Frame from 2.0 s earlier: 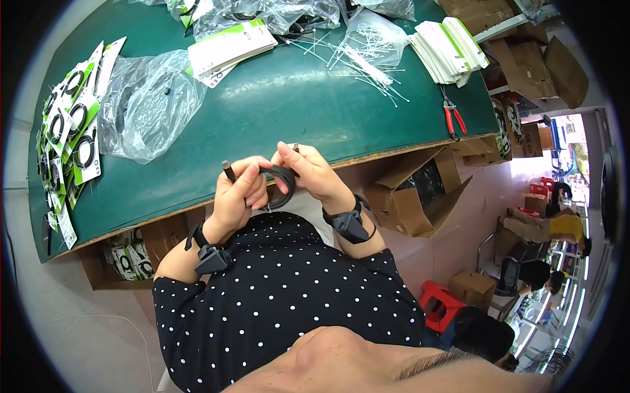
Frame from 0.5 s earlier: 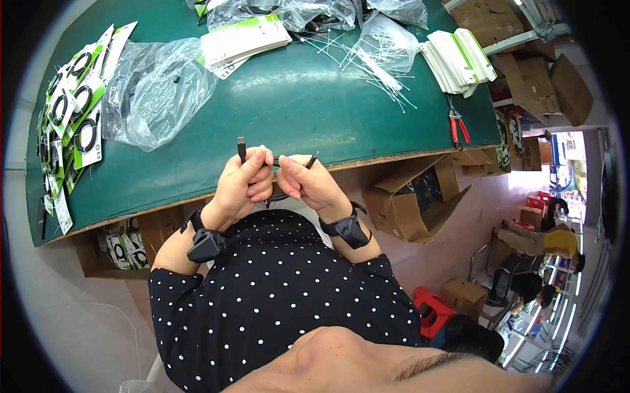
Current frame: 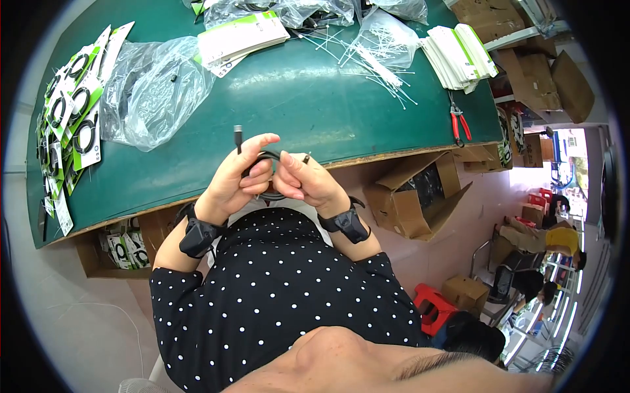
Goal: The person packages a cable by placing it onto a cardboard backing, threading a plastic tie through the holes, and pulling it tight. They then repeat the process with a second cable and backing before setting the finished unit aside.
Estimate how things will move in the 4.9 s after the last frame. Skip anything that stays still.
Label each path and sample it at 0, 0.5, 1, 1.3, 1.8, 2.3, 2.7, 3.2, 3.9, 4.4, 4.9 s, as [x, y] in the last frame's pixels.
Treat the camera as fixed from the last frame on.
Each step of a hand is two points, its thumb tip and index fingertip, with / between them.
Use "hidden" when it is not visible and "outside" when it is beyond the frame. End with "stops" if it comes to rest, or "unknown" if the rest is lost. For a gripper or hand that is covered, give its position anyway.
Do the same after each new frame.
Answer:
coiled black cable: [268, 175] [270, 171] [272, 171] [266, 162] [263, 170] [271, 182] [310, 146] [350, 139] [315, 126] [276, 167] [275, 166]
green and white backing card: [242, 35] [242, 35] [242, 35] [242, 35] [242, 35] [242, 35] [242, 35] [247, 31] [296, 154] [289, 172] [282, 173]
left hand: [260, 143]/[277, 143] [256, 148]/[270, 144] [253, 141]/[273, 142] [248, 137]/[264, 129] [247, 139]/[263, 137] [276, 151]/[287, 155] [289, 103]/[300, 108] [237, 51]/[242, 36] [273, 178]/[285, 160] [268, 199]/[272, 193] [269, 199]/[272, 191]
right hand: [285, 152]/[298, 185] [290, 139]/[300, 175] [287, 139]/[299, 171] [289, 132]/[292, 166] [291, 200]/[273, 168] [296, 207]/[287, 197] [325, 179]/[324, 169] [355, 165]/[357, 154] [332, 145]/[331, 135] [290, 192]/[287, 181] [291, 190]/[290, 181]

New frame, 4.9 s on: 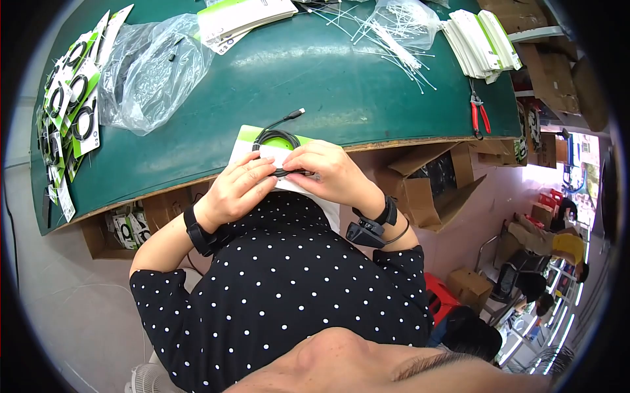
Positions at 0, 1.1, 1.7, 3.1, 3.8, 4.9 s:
coiled black cable: [276, 151] [283, 153] [283, 154] [282, 152] [303, 125] [277, 108]
green and white backing card: [281, 160] [302, 167] [305, 168] [301, 166] [330, 137] [320, 111]
white plastic zip tie: hidden hidden hidden [342, 86] [391, 115] [299, 153]
left hand: [268, 187]/[271, 178] [268, 188]/[283, 175] [269, 187]/[282, 175] [270, 186]/[283, 170] [288, 139]/[292, 130] [282, 113]/[284, 102]
right hand: [293, 178]/[291, 168] [321, 143]/[322, 137] [403, 65]/[402, 62] [348, 99]/[348, 97] [406, 104]/[402, 98] [294, 137]/[292, 140]

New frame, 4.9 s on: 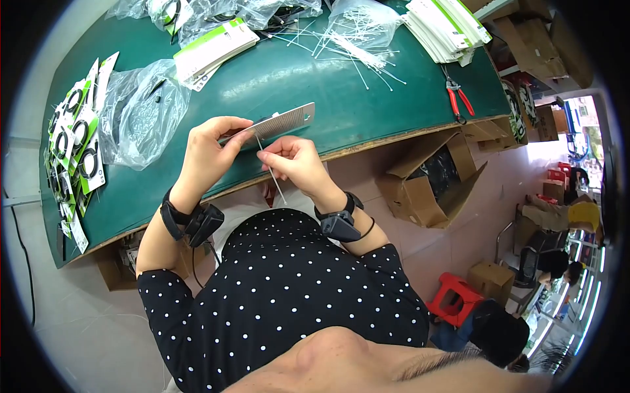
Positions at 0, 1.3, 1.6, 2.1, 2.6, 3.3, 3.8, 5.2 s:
coiled black cable: [241, 131] [254, 122] [257, 122] [259, 124] hidden hidden hidden hidden
green and white backing card: [268, 126] [270, 126] [270, 126] [272, 129] [272, 129] [275, 221] [276, 223] [283, 226]
white plastic zip tie: [270, 168] [270, 167] [272, 168] [276, 170] [248, 168] [267, 193] hidden hidden
left hand: [247, 134]/[247, 124] [245, 133]/[245, 123] [245, 135]/[246, 123] [245, 138]/[247, 124] [244, 136]/[245, 124] [269, 199]/[269, 194] [276, 208]/[272, 196] [285, 210]/[280, 203]
right hand: [262, 154]/[263, 157] [259, 154]/[261, 157] [261, 153]/[263, 157] [260, 153]/[264, 159] [253, 157]/[251, 147] [276, 192]/[275, 186] [282, 203]/[279, 198] [292, 205]/[282, 200]

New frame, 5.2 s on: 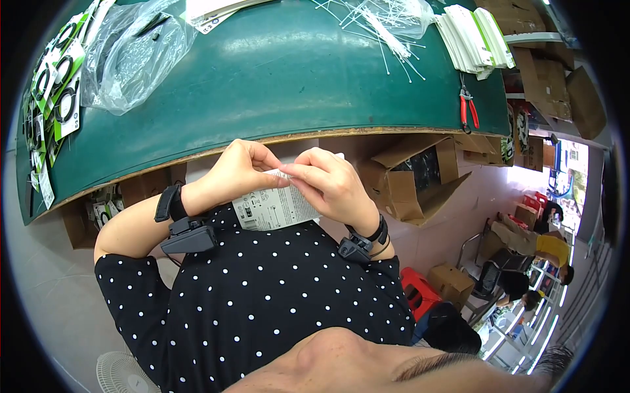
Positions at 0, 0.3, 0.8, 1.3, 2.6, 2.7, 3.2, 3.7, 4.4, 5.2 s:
coiled black cable: hidden hidden hidden [269, 178] [249, 192] [248, 196] [263, 200] [261, 195] [261, 199] [267, 199]
green and white backing card: [280, 201] [281, 202] [282, 203] [291, 201] [282, 207] [282, 210] [283, 226] [282, 225] [280, 222] [280, 218]
white plastic zip tie: hidden hidden hidden [284, 168] [275, 185] [274, 188] [270, 210] [265, 212] stops
left hand: [283, 183]/[277, 174] [284, 184]/[278, 176] [289, 186]/[280, 180] [258, 208]/[269, 199] [258, 206]/[263, 193] [258, 209]/[261, 197] [255, 224]/[258, 215] [255, 223]/[257, 215] [253, 217]/[251, 210] [256, 216]/[254, 208]
right hand: [295, 179]/[287, 172] [297, 183]/[292, 178] [305, 183]/[299, 177] [301, 176]/[294, 173] [280, 178]/[280, 172] [281, 183]/[279, 177] [281, 207]/[279, 202] [283, 209]/[276, 204] [275, 206]/[273, 203] [273, 206]/[273, 201]

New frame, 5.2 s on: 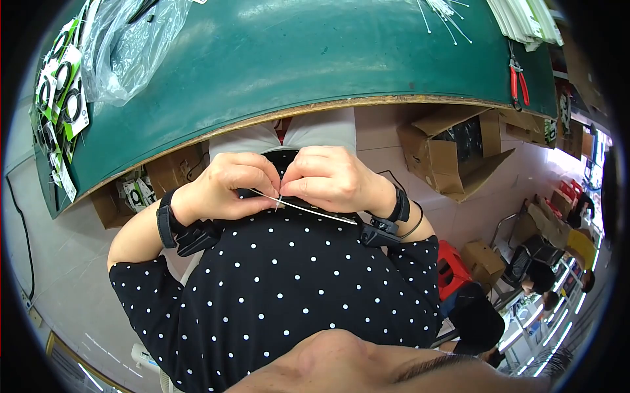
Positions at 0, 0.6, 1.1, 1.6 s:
coiled black cable: [284, 186] [289, 188] [209, 77] [190, 61]
green and white backing card: [300, 207] [300, 204] [275, 88] [252, 63]
white plastic zip tie: [280, 198] [276, 193] [232, 92] [232, 108]
left hand: [273, 204]/[269, 197] [268, 200]/[265, 196] [216, 119]/[204, 120] [203, 104]/[193, 102]
right hand: [293, 192]/[292, 188] [304, 163]/[298, 164] [247, 128]/[248, 110] [245, 145]/[241, 134]

